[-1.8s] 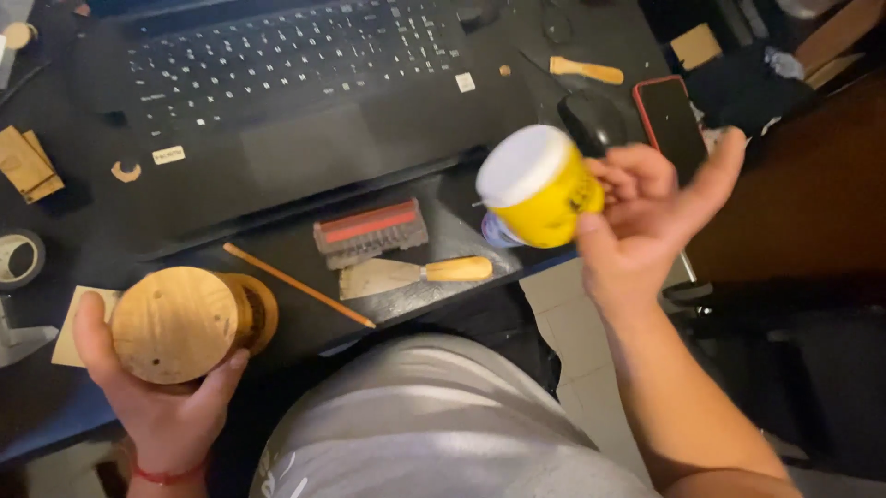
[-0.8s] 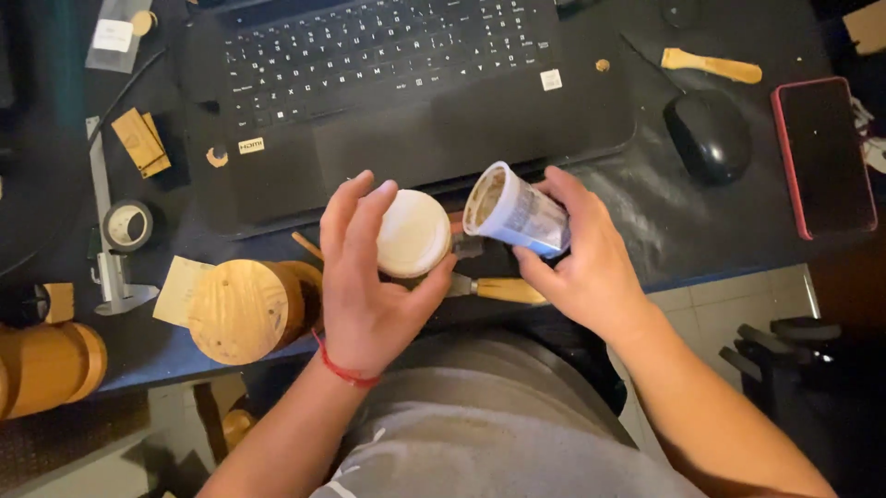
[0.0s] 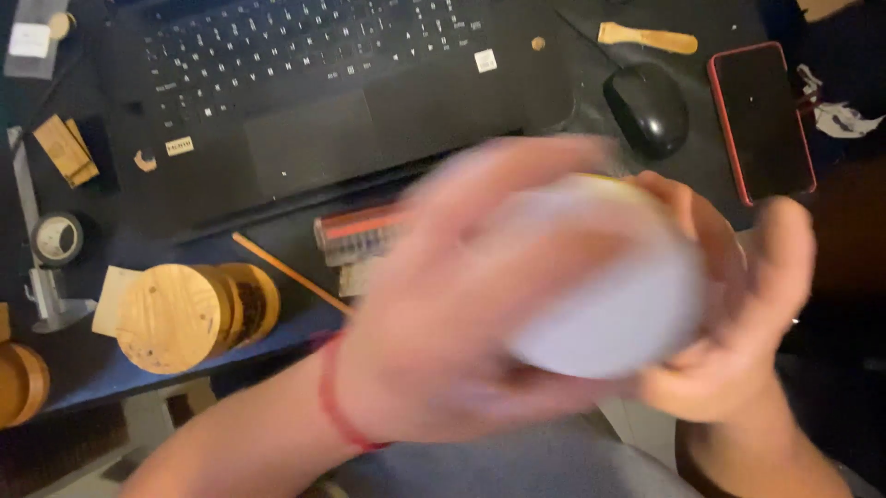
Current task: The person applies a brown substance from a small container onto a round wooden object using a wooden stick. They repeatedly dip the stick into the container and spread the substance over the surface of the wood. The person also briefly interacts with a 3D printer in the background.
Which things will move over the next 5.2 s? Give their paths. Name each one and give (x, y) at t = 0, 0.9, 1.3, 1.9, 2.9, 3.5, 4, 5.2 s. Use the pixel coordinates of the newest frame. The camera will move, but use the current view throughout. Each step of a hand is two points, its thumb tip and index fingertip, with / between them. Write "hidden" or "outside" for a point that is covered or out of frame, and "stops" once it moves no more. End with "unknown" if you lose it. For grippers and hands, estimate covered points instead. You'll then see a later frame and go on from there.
yellow jar with white lid: (595, 274) (592, 196) stops
white and blue plastic cup of brown paste: hidden (506, 211) (506, 211) (502, 223) (500, 227) (476, 230) (488, 228) (481, 230)
long thin orange wooden stick: (293, 274) (275, 294) (399, 423) (616, 277) (543, 239) (621, 231) (528, 258) (563, 315)
left hand: (644, 368)/(618, 223) (338, 338)/(344, 344) outside (509, 254)/(446, 136) (509, 261)/(475, 160) (497, 307)/(428, 165) (502, 259)/(459, 150) (278, 463)/(274, 438)
right hand: (628, 379)/(785, 215) (625, 250)/(647, 201) (505, 441)/(470, 358) (582, 261)/(586, 249) (523, 234)/(517, 228) (583, 220)/(588, 230) (511, 250)/(511, 252) (649, 340)/(634, 294)

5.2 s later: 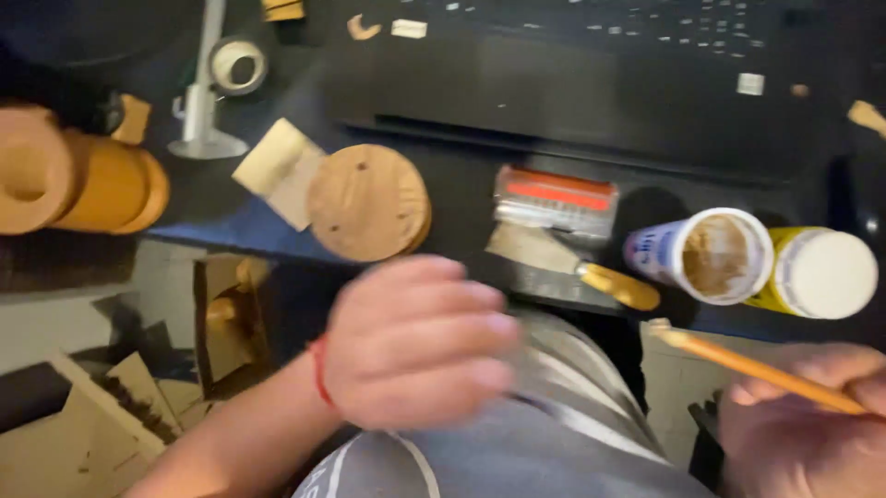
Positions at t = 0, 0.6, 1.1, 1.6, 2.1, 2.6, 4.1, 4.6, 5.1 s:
round wooden cup with small holes in its flat base: (368, 203) (370, 201) (382, 203) (385, 203) (383, 203) (385, 203) (333, 214) (332, 206) (338, 248)
long thin orange wooden stick: (768, 373) (549, 204) (532, 201) (538, 218) (531, 239) (485, 286) hidden hidden hidden
left hand: (485, 400)/(503, 376) (403, 268)/(302, 137) (411, 266)/(336, 138) (414, 266)/(334, 140) (408, 265)/(339, 140) (412, 269)/(338, 141) (295, 287)/(310, 143) (261, 274)/(342, 145) (278, 312)/(325, 161)
right hand: (875, 441)/(852, 385) (566, 193)/(561, 198) (547, 192)/(541, 199) (531, 214)/(545, 205) (521, 241)/(547, 222) (471, 290)/(469, 263) unknown

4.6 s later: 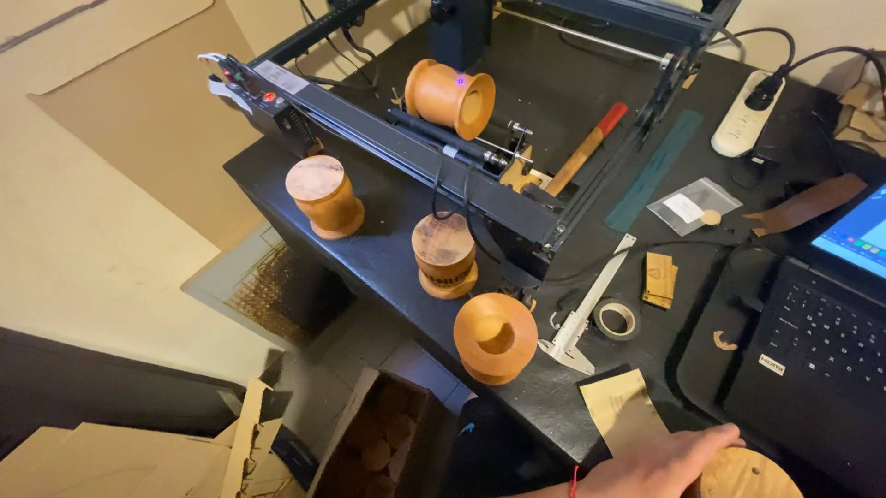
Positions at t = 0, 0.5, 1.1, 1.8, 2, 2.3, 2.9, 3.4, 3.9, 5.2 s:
round wooden cup with small holes in its flat base: (743, 479) outside (748, 482) (748, 482) (749, 482) (748, 482) (749, 483) (750, 482) (747, 484) (754, 483)
left hand: outside/(738, 427) outside/(756, 447) outside/(726, 406) outside/(725, 405) outside/(725, 404) outside/(724, 406) outside/(723, 405) outside/(724, 406) stops

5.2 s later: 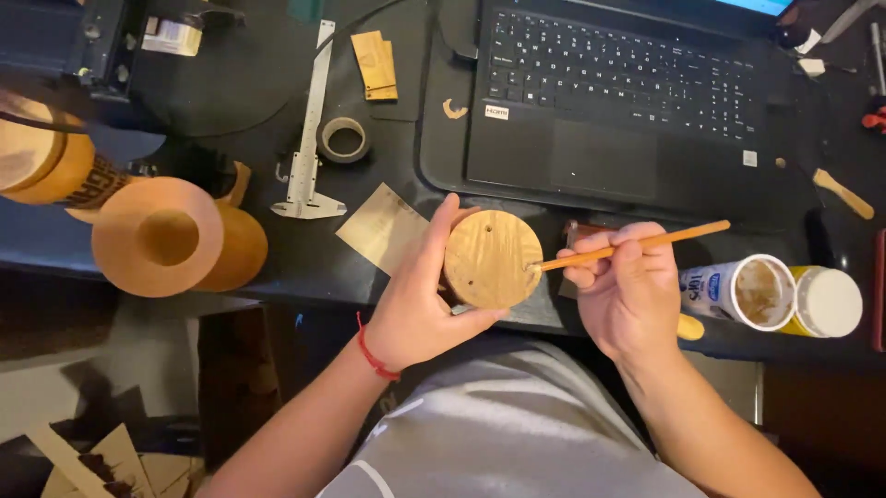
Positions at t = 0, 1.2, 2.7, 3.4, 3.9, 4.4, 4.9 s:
long thin orange wooden stick: (633, 246) (566, 181) (644, 164) (625, 197) (611, 248) (616, 247) (612, 200)
right hand: (630, 244)/(617, 242) (562, 167)/(560, 187) (595, 175)/(604, 179) (586, 206)/(594, 202) (606, 254)/(606, 260) (601, 247)/(605, 260) (588, 202)/(592, 188)

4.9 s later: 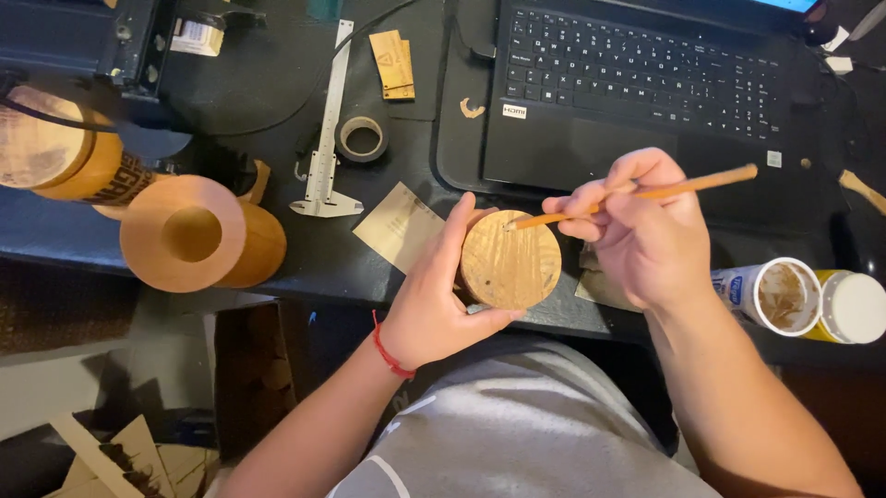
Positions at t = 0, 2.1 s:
round wooden cup with small holes in its flat base: (509, 259) (496, 225)
left hand: (520, 313)/(470, 195) outside

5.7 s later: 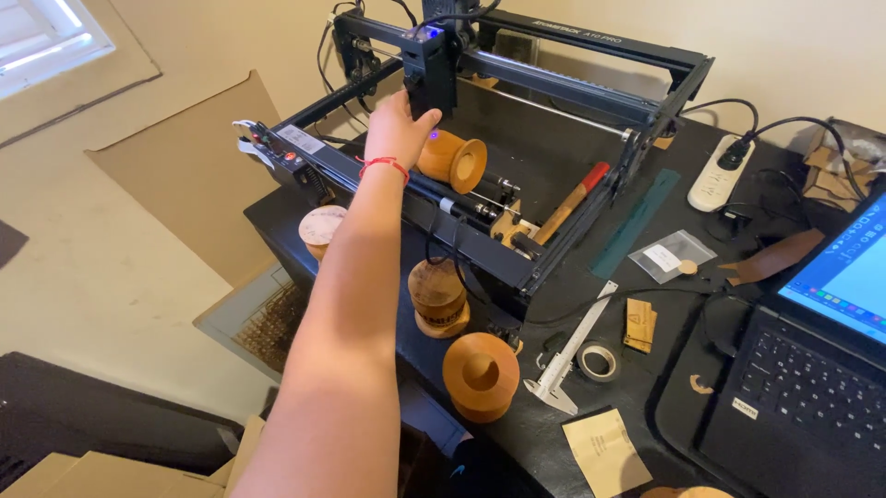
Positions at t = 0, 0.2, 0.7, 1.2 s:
left hand: (437, 108)/(415, 102) (436, 102)/(418, 93) (697, 347)/(729, 337) (816, 489)/(838, 496)

